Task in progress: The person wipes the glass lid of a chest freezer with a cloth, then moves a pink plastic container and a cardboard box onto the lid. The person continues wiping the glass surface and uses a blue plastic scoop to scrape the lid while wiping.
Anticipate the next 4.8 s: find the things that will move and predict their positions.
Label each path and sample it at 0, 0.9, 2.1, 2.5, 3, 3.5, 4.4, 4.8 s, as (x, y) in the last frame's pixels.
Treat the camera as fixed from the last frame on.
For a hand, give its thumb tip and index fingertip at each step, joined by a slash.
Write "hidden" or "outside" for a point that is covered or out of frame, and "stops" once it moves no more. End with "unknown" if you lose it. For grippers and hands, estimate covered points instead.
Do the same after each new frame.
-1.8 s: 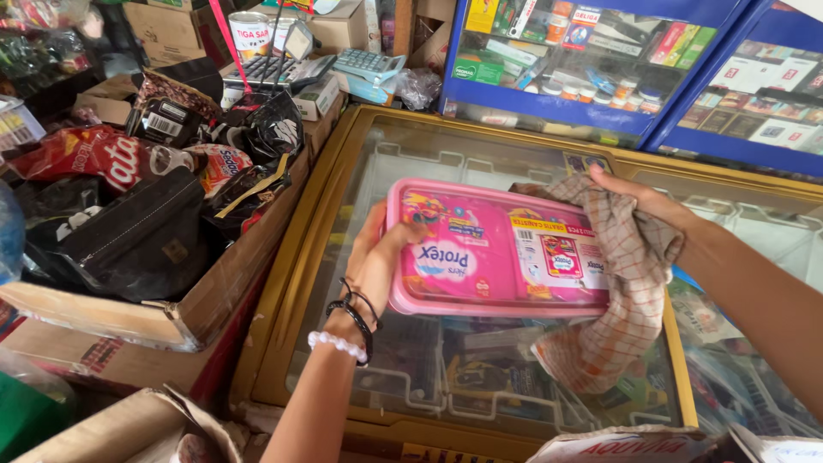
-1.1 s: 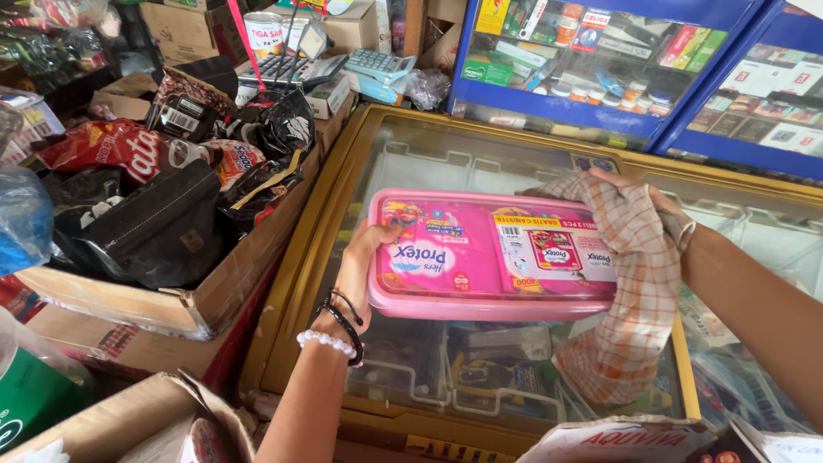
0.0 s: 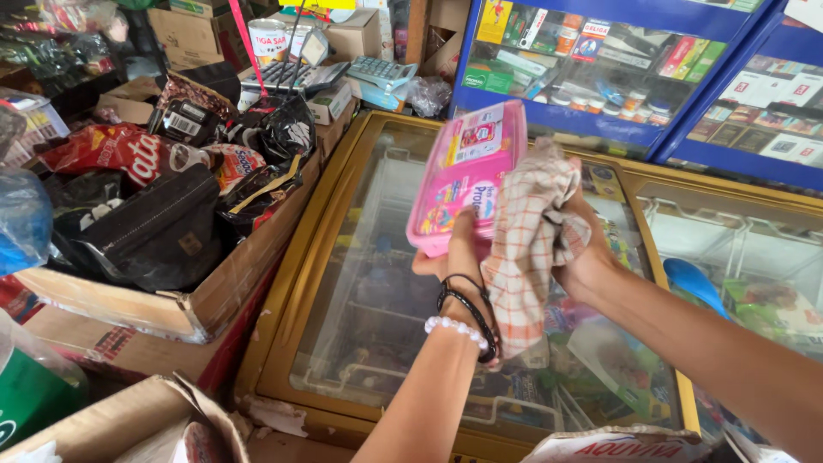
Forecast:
pink plastic container: (468, 177) (457, 140) (423, 180) (422, 197) (414, 187) (473, 167) (473, 180) (458, 202)
checkered cloth: (530, 244) (522, 267) (577, 221) (557, 185) (518, 256) (544, 234) (562, 180) (509, 246)
left hand: (468, 208)/(426, 240) (496, 212)/(405, 228) (389, 163)/(409, 197) (380, 188)/(426, 205) (399, 183)/(404, 252) (495, 183)/(474, 182) (434, 226)/(452, 233) (412, 221)/(442, 231)
right hand: (561, 180)/(536, 175) (512, 196)/(507, 204) (600, 165)/(569, 166) (563, 144)/(540, 160) (543, 187)/(522, 207) (551, 179)/(529, 186) (535, 161)/(543, 155) (491, 280)/(500, 222)

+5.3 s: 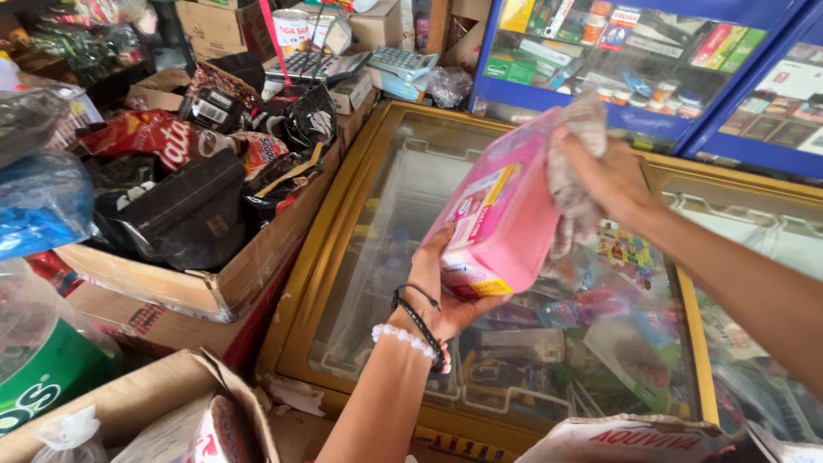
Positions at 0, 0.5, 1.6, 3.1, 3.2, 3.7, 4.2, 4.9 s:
pink plastic container: (502, 206) (460, 215) (462, 217) (458, 217) (450, 212) (483, 212) (471, 209) (525, 190)
checkered cloth: (576, 174) (519, 269) (600, 209) (541, 223) (527, 232) (590, 233) (568, 237) (574, 270)
left hand: (447, 224)/(475, 232) (440, 225)/(421, 270) (427, 207)/(431, 225) (458, 219)/(409, 256) (453, 214)/(402, 250) (428, 209)/(467, 226) (502, 209)/(478, 268) (478, 235)/(398, 235)
right hand: (568, 140)/(567, 171) (496, 210)/(495, 236) (573, 185)/(581, 189) (545, 254)/(537, 238) (545, 272)/(533, 252) (624, 157)/(600, 158) (560, 187)/(582, 178) (587, 181)/(569, 191)

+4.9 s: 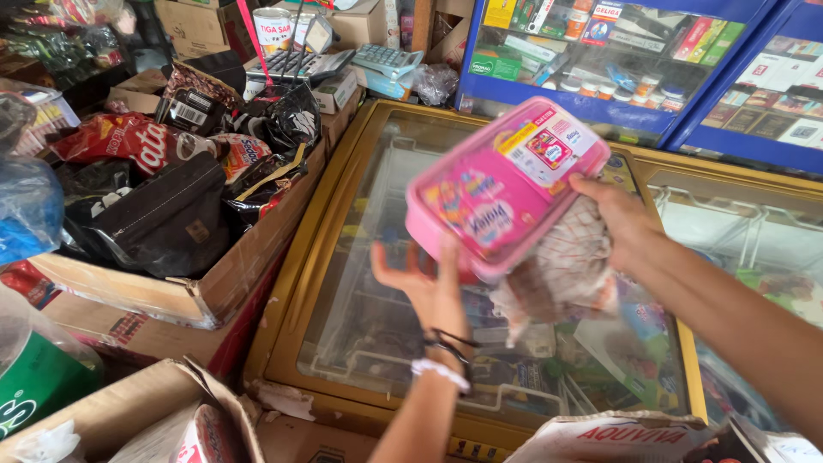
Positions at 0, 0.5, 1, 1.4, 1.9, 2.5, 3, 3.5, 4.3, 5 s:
pink plastic container: (508, 189) (476, 193) (501, 218) (509, 163) (498, 194) (463, 223) (450, 248) (477, 266) (490, 253) (478, 249)
checkered cloth: (559, 268) (544, 216) (580, 194) (526, 311) (540, 306) (551, 280) (425, 222) (511, 158) (523, 115) (505, 122)
left hand: (461, 236)/(382, 237) (448, 219)/(462, 240) (445, 239)/(468, 247) (459, 204)/(465, 215) (451, 212)/(407, 215) (450, 219)/(451, 233) (378, 235)/(460, 223) (413, 253)/(471, 253) (429, 259)/(476, 258) (426, 252)/(475, 254)
right hand: (570, 179)/(553, 189) (523, 190)/(532, 188) (561, 136)/(574, 143) (573, 161)/(520, 195) (527, 203)/(506, 210) (477, 207)/(478, 204) (451, 277)/(419, 253) (506, 179)/(502, 144) (525, 112)/(525, 87) (514, 138)/(511, 130)

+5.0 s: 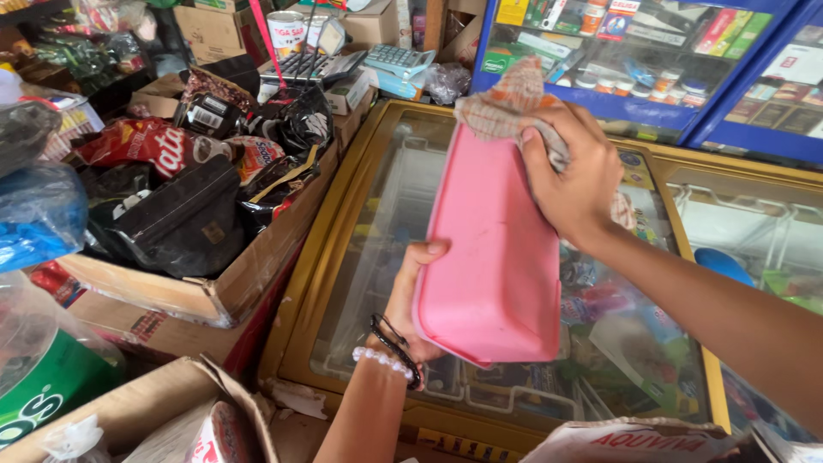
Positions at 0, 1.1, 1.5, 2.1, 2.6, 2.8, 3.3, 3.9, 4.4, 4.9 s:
pink plastic container: (491, 244) (432, 198) (467, 235) (461, 221) (458, 205) (465, 186) (468, 140) (468, 125) (469, 119) (468, 117)
checkered cloth: (521, 113) (569, 312) (590, 342) stops
left hand: (438, 248)/(489, 249) (437, 201)/(421, 212) (482, 283)/(452, 201) (434, 270)/(423, 188) (429, 218)/(389, 237) (438, 210)/(435, 201) (438, 142)/(438, 146) (458, 134)/(432, 136) (461, 130)/(430, 125) (459, 129)/(430, 123)
right hand: (529, 129)/(527, 120) (546, 253)/(550, 250) (570, 234)/(577, 237) (505, 244)/(491, 244) (500, 229)/(488, 229) (500, 211)/(484, 212) (509, 144)/(497, 164) (508, 119)/(494, 141) (506, 109)/(490, 131) (505, 100)/(490, 130)

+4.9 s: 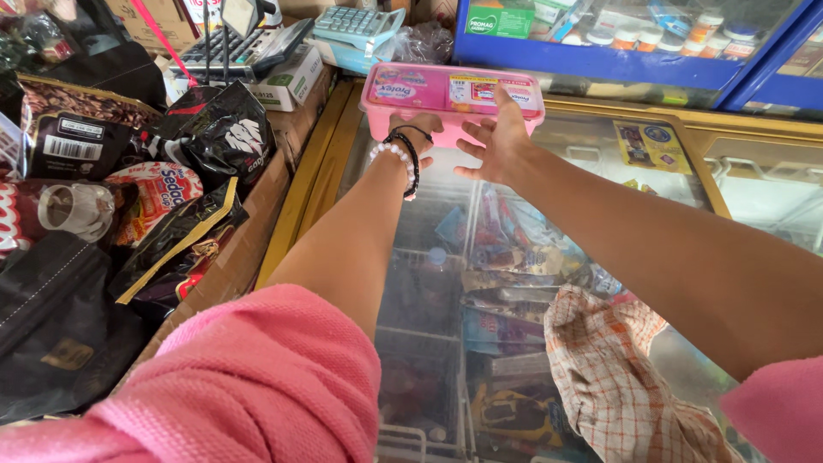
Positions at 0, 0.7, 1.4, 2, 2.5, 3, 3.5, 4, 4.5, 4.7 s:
left hand: (441, 127)/(404, 117) (450, 141)/(436, 139) (453, 251)/(445, 215) (372, 393)/(364, 333) outside unknown
right hand: (501, 85)/(482, 122) (488, 108)/(466, 135) (447, 241)/(436, 239) outside/(343, 443) outside outside outside outside outside outside

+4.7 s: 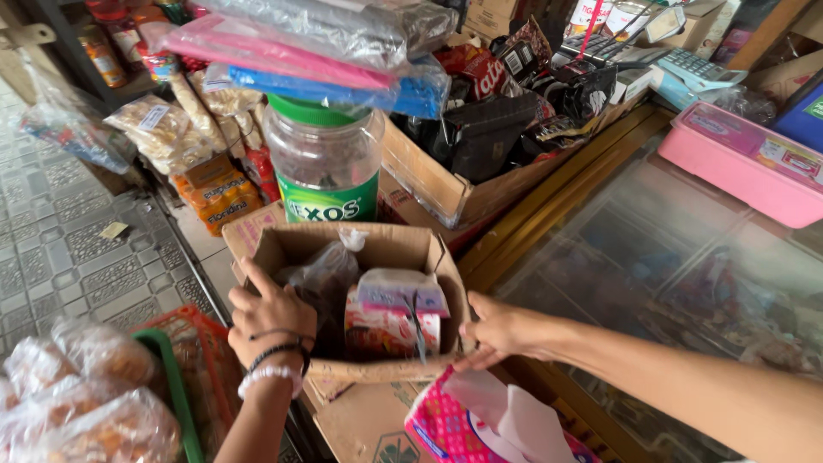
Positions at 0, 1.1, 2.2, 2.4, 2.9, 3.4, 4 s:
cardboard box with handwritten prices: (360, 302) (371, 306) (551, 301) (603, 295) (724, 252) (765, 190) (769, 166)
left hand: (292, 288)/(243, 260) (263, 293)/(254, 282) (448, 225)/(439, 222) (504, 206)/(494, 202) (646, 149)/(624, 164) (705, 95)/(688, 110) (723, 93)/(706, 101)
right hand: (464, 327)/(470, 298) (468, 288)/(454, 287) (696, 308)/(684, 311) (761, 310)/(736, 308) outside outside outside

